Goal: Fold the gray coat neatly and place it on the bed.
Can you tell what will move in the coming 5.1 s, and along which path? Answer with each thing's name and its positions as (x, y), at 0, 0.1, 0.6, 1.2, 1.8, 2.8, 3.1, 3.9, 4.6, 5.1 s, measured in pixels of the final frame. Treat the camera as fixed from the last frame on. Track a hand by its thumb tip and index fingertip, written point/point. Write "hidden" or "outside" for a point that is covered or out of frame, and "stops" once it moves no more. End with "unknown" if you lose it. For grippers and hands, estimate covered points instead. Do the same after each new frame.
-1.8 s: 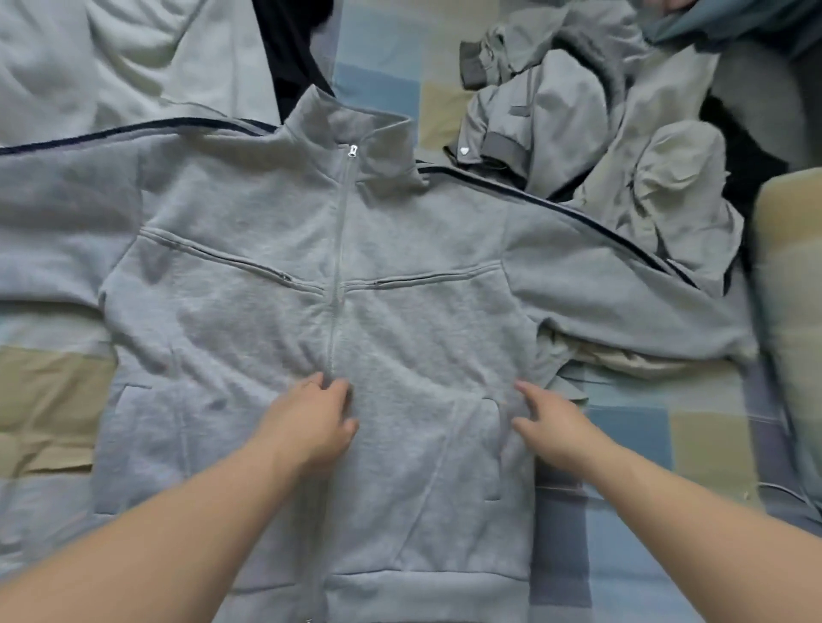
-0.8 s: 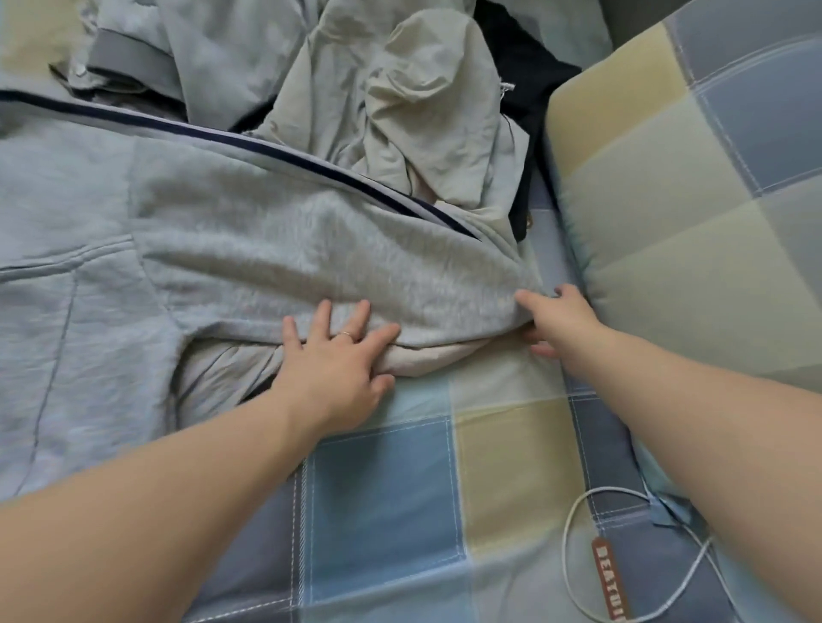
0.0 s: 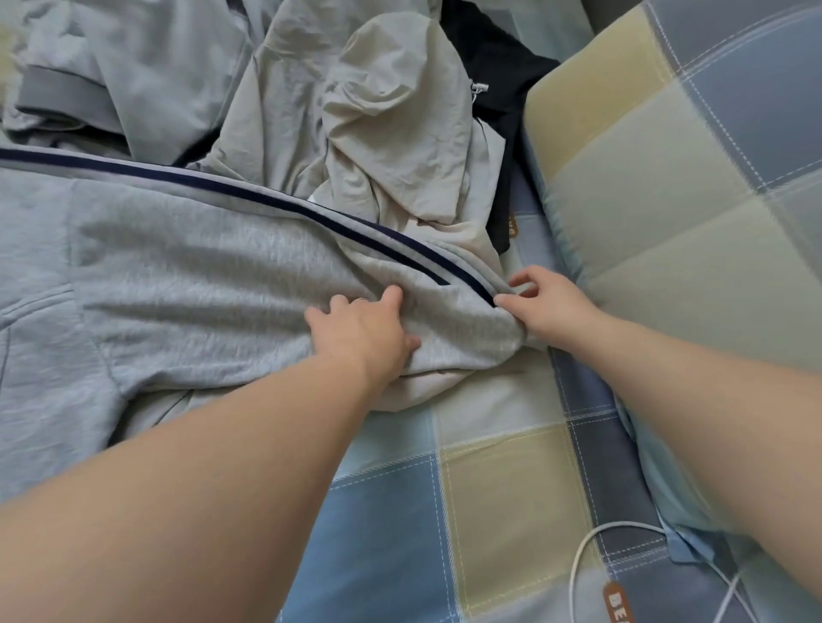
gray zip-up jacket with navy stripes: (193, 289) (195, 291) (195, 301) (204, 305) outside outside outside outside outside outside
left hand: (420, 327)/(391, 305) (430, 345)/(391, 303) (431, 344)/(387, 300) (433, 344)/(387, 298) (304, 172)/(350, 186) unknown
right hand: (491, 300)/(503, 294) (479, 308)/(491, 301) (524, 240)/(530, 241) (511, 310)/(517, 299) (510, 87)/(465, 144) unknown

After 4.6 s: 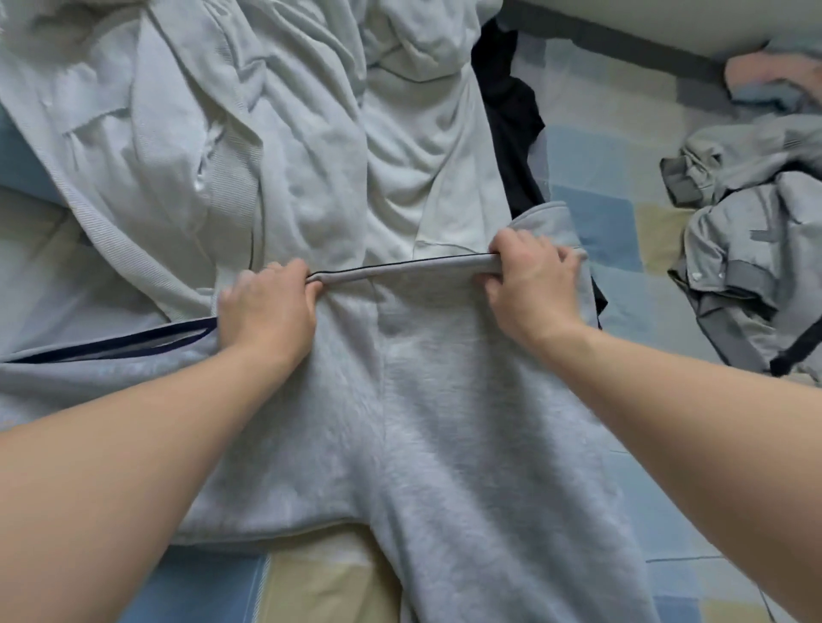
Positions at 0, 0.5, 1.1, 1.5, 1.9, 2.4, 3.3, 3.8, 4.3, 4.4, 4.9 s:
gray zip-up jacket with navy stripes: (450, 424) (482, 406) (476, 426) (505, 457) (501, 517) outside outside outside outside outside outside
left hand: (311, 277)/(297, 283) (467, 313)/(460, 265) (459, 314)/(456, 269) (501, 474)/(488, 410) outside outside outside outside outside outside outside
right hand: (490, 272)/(493, 255) (516, 275)/(524, 244) (496, 294)/(527, 251) (563, 503)/(565, 442) outside outside outside outside outside outside outside

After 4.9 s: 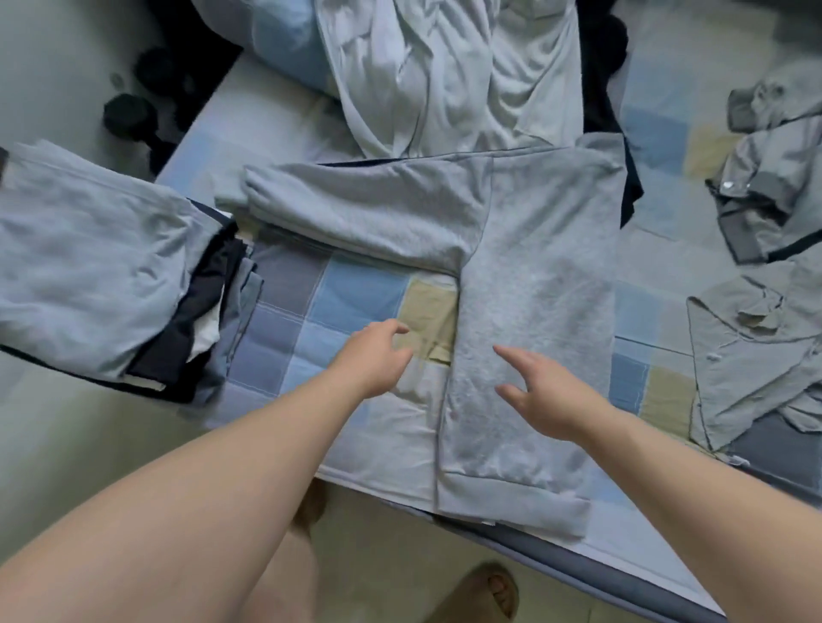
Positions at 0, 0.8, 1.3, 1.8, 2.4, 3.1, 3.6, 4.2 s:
gray zip-up jacket with navy stripes: (527, 302) (401, 184) (424, 149) (548, 276) (579, 309) (526, 296) (527, 315) (532, 345)
left hand: (407, 348)/(404, 329) (259, 192)/(248, 172) (281, 128)/(281, 124) (570, 158)/(563, 146) (630, 207)/(620, 206) (520, 250)/(513, 217) (526, 283)/(508, 233) (484, 447)/(466, 432)
right hand: (496, 380)/(495, 339) (285, 214)/(295, 195) (326, 115)/(306, 140) (622, 138)/(557, 165) (697, 208)/(635, 228) (533, 260)/(544, 232) (545, 288)/(559, 258) (555, 471)/(565, 464)

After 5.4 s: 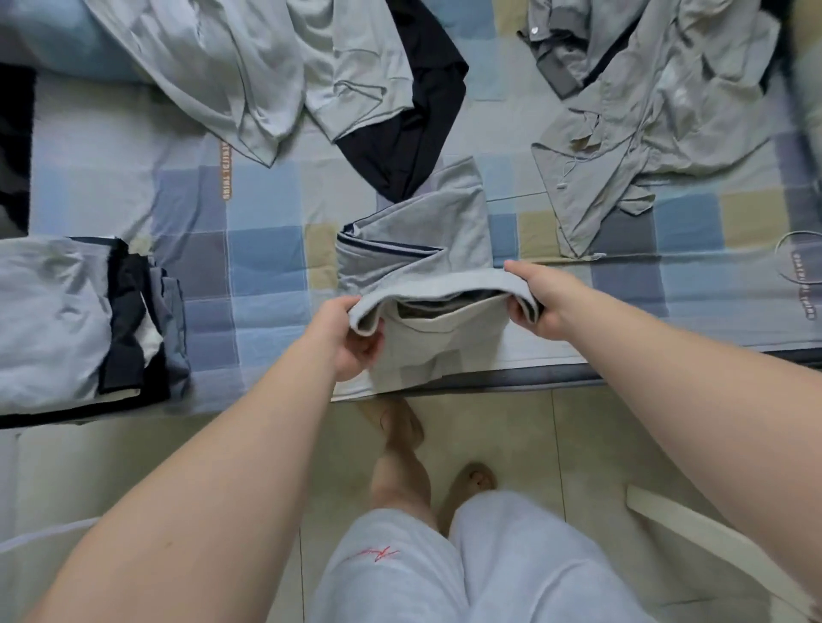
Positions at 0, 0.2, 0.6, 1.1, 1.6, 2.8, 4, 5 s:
gray zip-up jacket with navy stripes: (430, 283) (427, 273) (426, 266) (422, 272) (426, 266) (411, 245) (412, 259) (398, 247)
left hand: (369, 306)/(380, 304) (364, 240)/(372, 232) (391, 202)/(378, 198) (415, 241)/(388, 206) (384, 232)/(363, 246) (357, 229)/(343, 233) (400, 236)/(396, 213) (356, 264)/(341, 268)
right hand: (503, 269)/(505, 277) (485, 210)/(483, 216) (454, 189)/(468, 185) (439, 231)/(459, 189) (459, 226)/(466, 228) (462, 208)/(480, 227) (422, 238)/(423, 204) (424, 210)/(432, 198)

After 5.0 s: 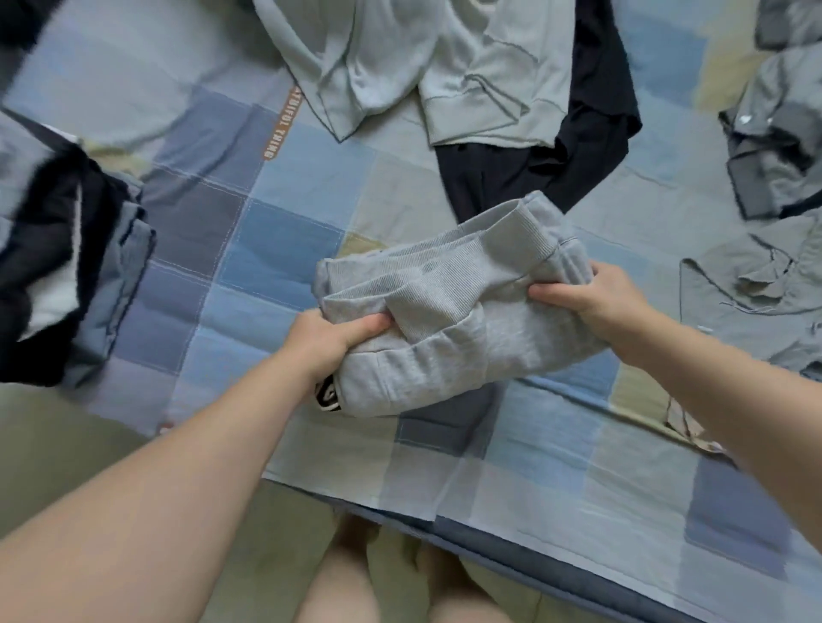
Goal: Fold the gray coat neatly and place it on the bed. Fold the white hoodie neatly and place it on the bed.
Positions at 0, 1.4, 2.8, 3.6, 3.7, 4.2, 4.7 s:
gray zip-up jacket with navy stripes: (456, 315) (197, 325) (263, 294) stops
white hoodie: (347, 58) (347, 58) (347, 58) outside outside hidden hidden
left hand: (392, 326)/(369, 317) (182, 364)/(150, 335) (345, 143)/(334, 76) (331, 68)/(351, 74) (332, 4)/(350, 16) unknown
right hand: (524, 295)/(541, 281) (194, 310)/(177, 266) (416, 122)/(423, 58) (373, 102)/(362, 60) (380, 38)/(364, 25) unknown

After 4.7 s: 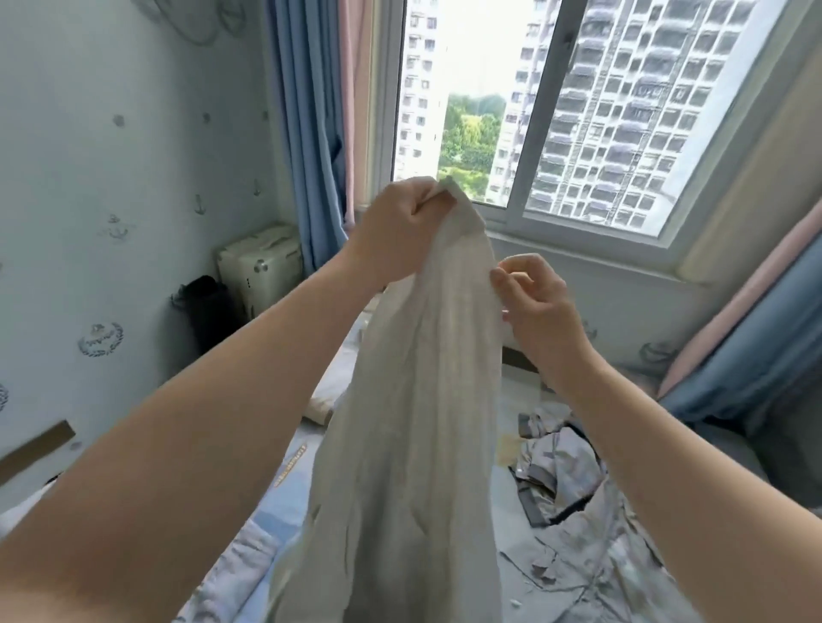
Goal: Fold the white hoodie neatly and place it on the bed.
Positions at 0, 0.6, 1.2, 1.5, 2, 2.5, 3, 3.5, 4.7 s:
white hoodie: (417, 437) (518, 432) (550, 400) (562, 392) (505, 390) (564, 406) (555, 434) (487, 447) (493, 480)
left hand: (451, 192)/(434, 227) (643, 119)/(650, 139) (670, 228)/(652, 232) (623, 179)/(597, 215) (688, 160)/(662, 203) (612, 335)/(592, 341) (653, 231)/(662, 241) (636, 269)/(623, 281) (608, 276)/(619, 288)
right hand: (490, 267)/(492, 278) (584, 353)/(585, 353) (739, 164)/(708, 207) (794, 157)/(731, 222) (605, 353)/(585, 366) (798, 210)/(770, 268) (748, 278)/(766, 259) (660, 343)/(630, 371) (558, 511)/(553, 526)

